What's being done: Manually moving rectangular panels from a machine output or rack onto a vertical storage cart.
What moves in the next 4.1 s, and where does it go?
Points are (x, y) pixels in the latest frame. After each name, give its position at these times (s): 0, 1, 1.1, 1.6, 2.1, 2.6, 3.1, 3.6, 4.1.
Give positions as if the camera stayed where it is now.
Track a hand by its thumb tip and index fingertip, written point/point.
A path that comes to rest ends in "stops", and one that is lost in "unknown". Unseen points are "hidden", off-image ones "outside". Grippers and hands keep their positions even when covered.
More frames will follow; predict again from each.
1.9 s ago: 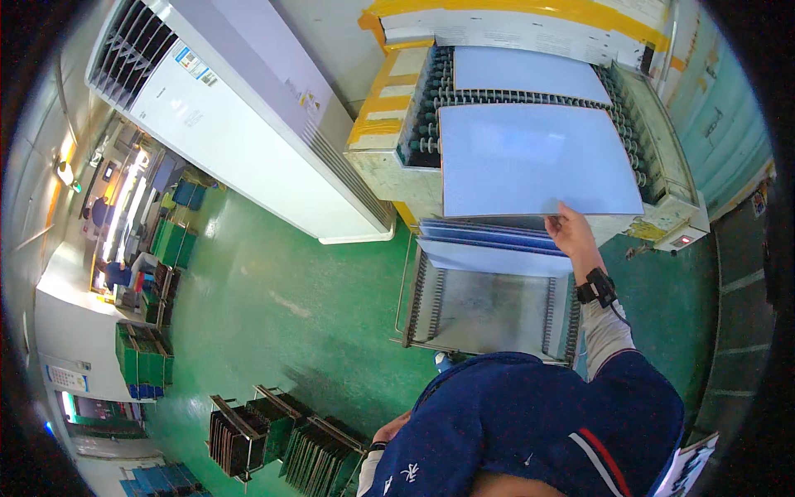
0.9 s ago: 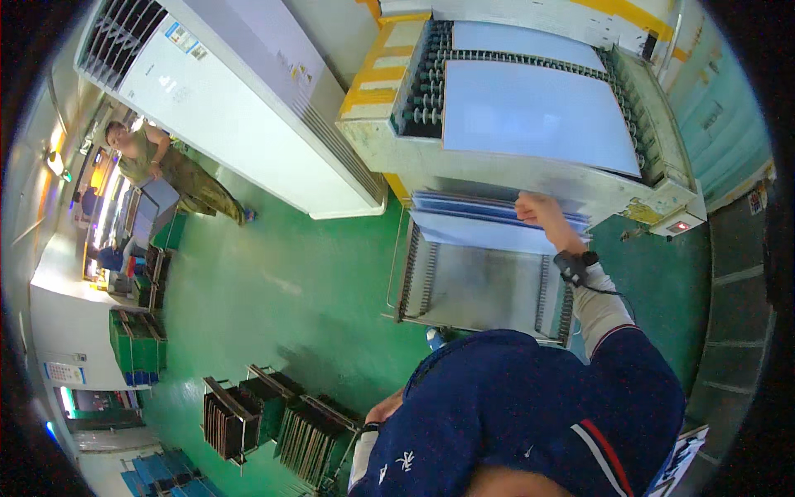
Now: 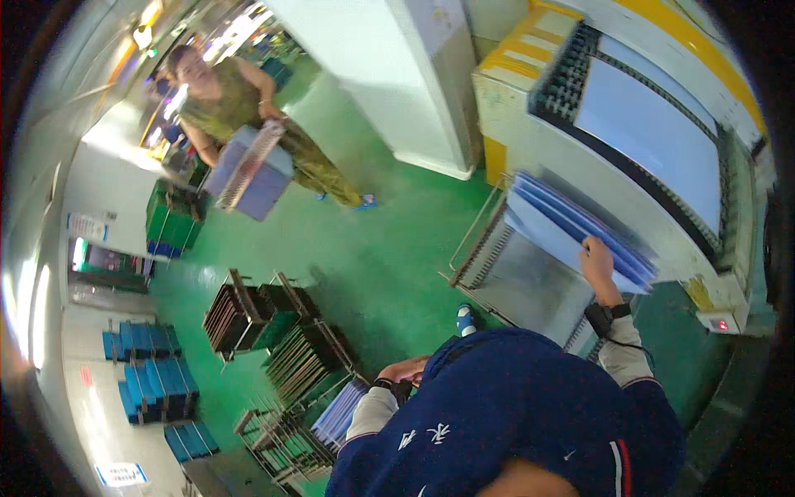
light blue rectangular panel: (558, 242) (558, 239) (560, 240) (576, 217) (643, 172) (648, 195) (646, 183) (664, 169) (676, 160)
right hand: (584, 251)/(587, 245) (584, 253)/(590, 248) (586, 253)/(592, 247) (638, 231)/(647, 215) (684, 246)/(679, 238) (663, 240)/(659, 236) (643, 233)/(636, 238) (644, 217)/(638, 220) (649, 199)/(641, 203)

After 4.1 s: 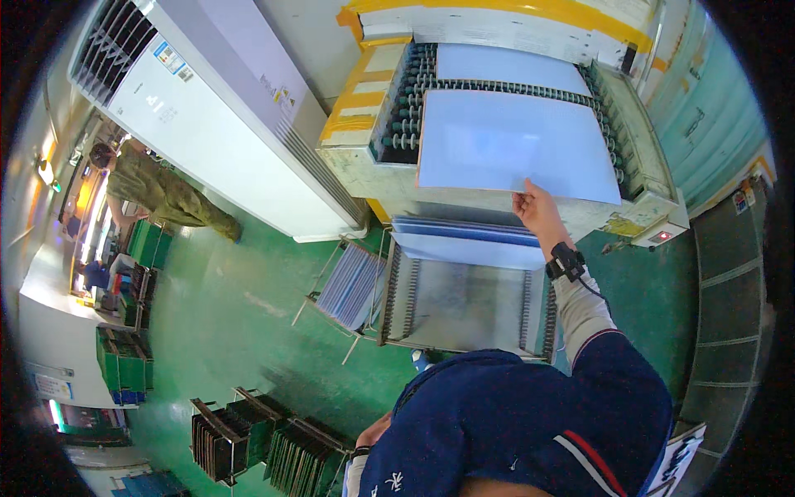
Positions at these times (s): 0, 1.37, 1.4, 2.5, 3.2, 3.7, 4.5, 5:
light blue rectangular panel: (515, 144) (496, 73) stops
right hand: (528, 179)/(523, 187) (485, 253)/(491, 252) (485, 253)/(491, 253) (489, 246)/(494, 243) stops

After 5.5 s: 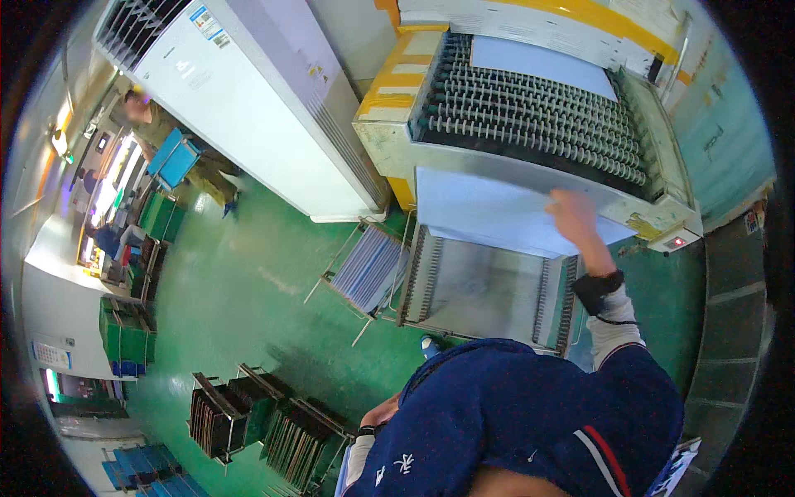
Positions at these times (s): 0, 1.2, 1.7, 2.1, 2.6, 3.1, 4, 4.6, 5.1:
light blue rectangular panel: (512, 212) (550, 107) (519, 103) stops
light blue rectangular panel: hidden (495, 229) (495, 229) (495, 229) (495, 229) (495, 229) (496, 224) (526, 139) (545, 142)
left hand: (403, 401)/(406, 392) (410, 401)/(410, 392) (413, 402)/(417, 398) (417, 402)/(420, 394) (417, 405)/(418, 397) stops
right hand: (550, 209)/(554, 202) (561, 152)/(553, 160) (540, 189)/(540, 191) (524, 231)/(525, 218) (523, 232)/(520, 215) (524, 243)/(520, 218) (524, 219)/(528, 217) (599, 163)/(595, 157) (574, 188)/(574, 185)

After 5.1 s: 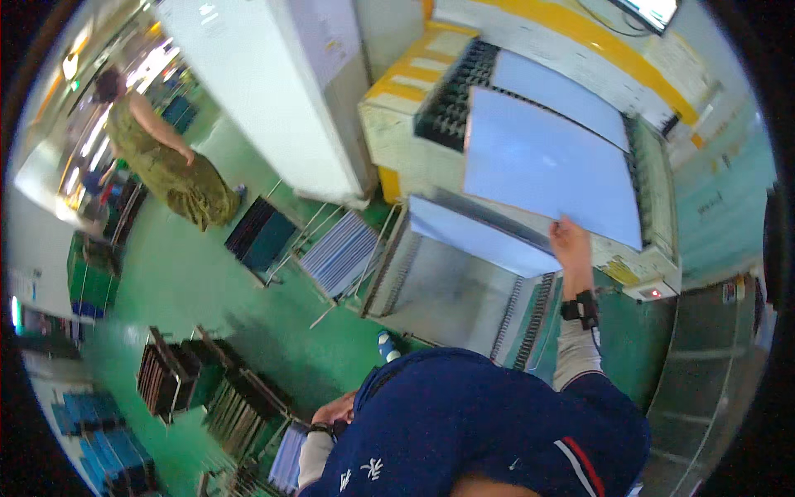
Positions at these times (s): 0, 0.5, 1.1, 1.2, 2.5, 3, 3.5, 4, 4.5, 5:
light blue rectangular panel: (550, 168) (552, 162) (554, 143) (554, 143) (554, 143) hidden hidden hidden hidden hidden
metal rack of dark panels: (263, 239) (263, 239) (263, 239) (263, 239) (263, 239) (263, 239) (263, 239) (260, 238) (260, 242) (251, 257)
large slotted metal rack: (457, 288) (457, 288) (457, 288) (457, 288) (457, 288) (447, 262) (461, 270) (479, 278) (482, 272) (454, 269)
left hand: (362, 402)/(364, 393) (362, 400)/(364, 390) (363, 399)/(364, 386) (362, 400)/(361, 390) (350, 408)/(348, 401) (281, 324)/(284, 328) (247, 292)/(251, 297) (258, 276)/(259, 285) (260, 281)/(260, 284) (251, 306)/(254, 306)
right hand: (567, 219)/(568, 216) (553, 208)/(544, 214) (548, 201)/(537, 203) (529, 207)/(521, 213) (447, 259)/(454, 253) (409, 257)/(424, 245) (424, 266)/(447, 260) (444, 270)/(464, 264) (455, 266)/(483, 261) (427, 268)/(450, 263)

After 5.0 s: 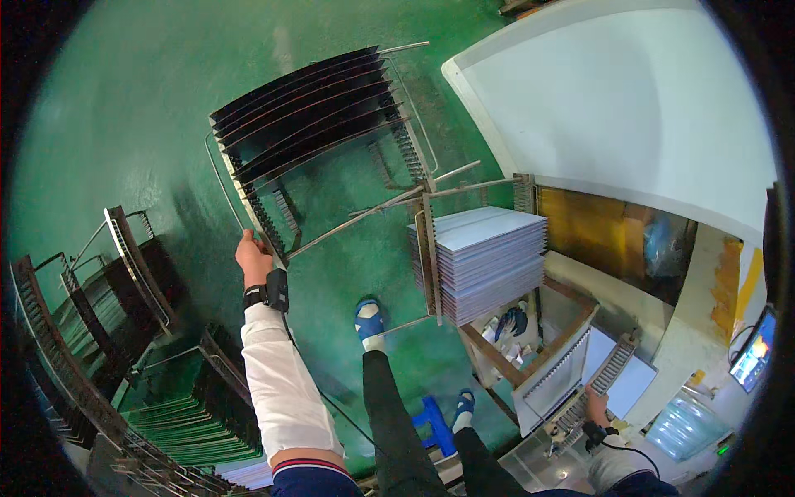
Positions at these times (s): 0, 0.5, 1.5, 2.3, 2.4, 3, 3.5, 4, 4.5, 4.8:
metal rack of dark panels: (320, 139) (331, 148) (341, 165) stops
metal rack full of light blue panels: (482, 260) (482, 260) (489, 279) (479, 322) stops
left hand: (248, 229)/(255, 228) (275, 245)/(274, 241) (426, 307)/(433, 314) (390, 342)/(386, 342) (380, 357)/(373, 356) (447, 415)/(441, 409) (381, 476)/(378, 471) (426, 488)/(423, 479) (448, 488)/(439, 480) (453, 484)/(440, 473)
right hand: (589, 386)/(598, 388) (595, 394)/(607, 396) (595, 395)/(602, 387) (583, 397)/(599, 383) (580, 396)/(596, 381) (584, 393)/(593, 377) (621, 397)/(630, 390) (581, 385)/(589, 376) (632, 394)/(642, 389) (634, 394)/(640, 389)

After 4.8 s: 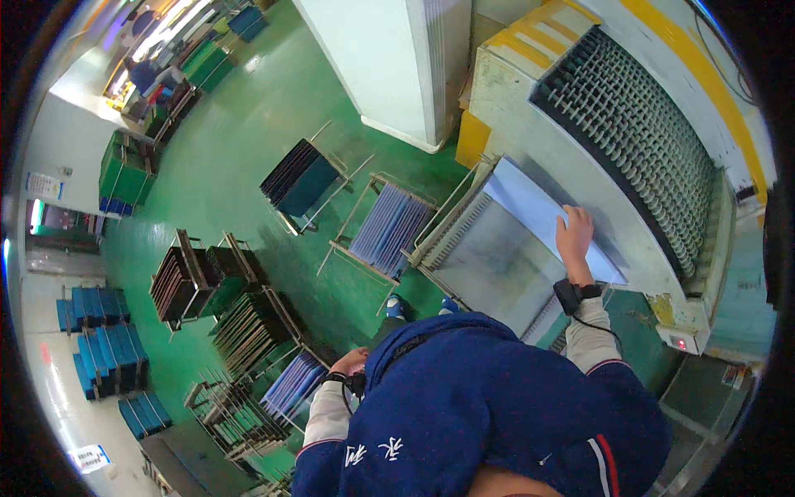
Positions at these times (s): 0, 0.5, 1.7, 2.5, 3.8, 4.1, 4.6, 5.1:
light blue rectangular panel: (547, 220) (545, 220) (548, 214) (632, 168) (651, 118) (659, 117) (661, 109) (661, 109)
right hand: (562, 220)/(567, 210) (560, 226)/(563, 212) (562, 216)/(570, 211) (685, 221)/(679, 215) (628, 141)/(638, 132) (637, 133)/(647, 126) (571, 205)/(573, 193) (572, 217)/(576, 213)

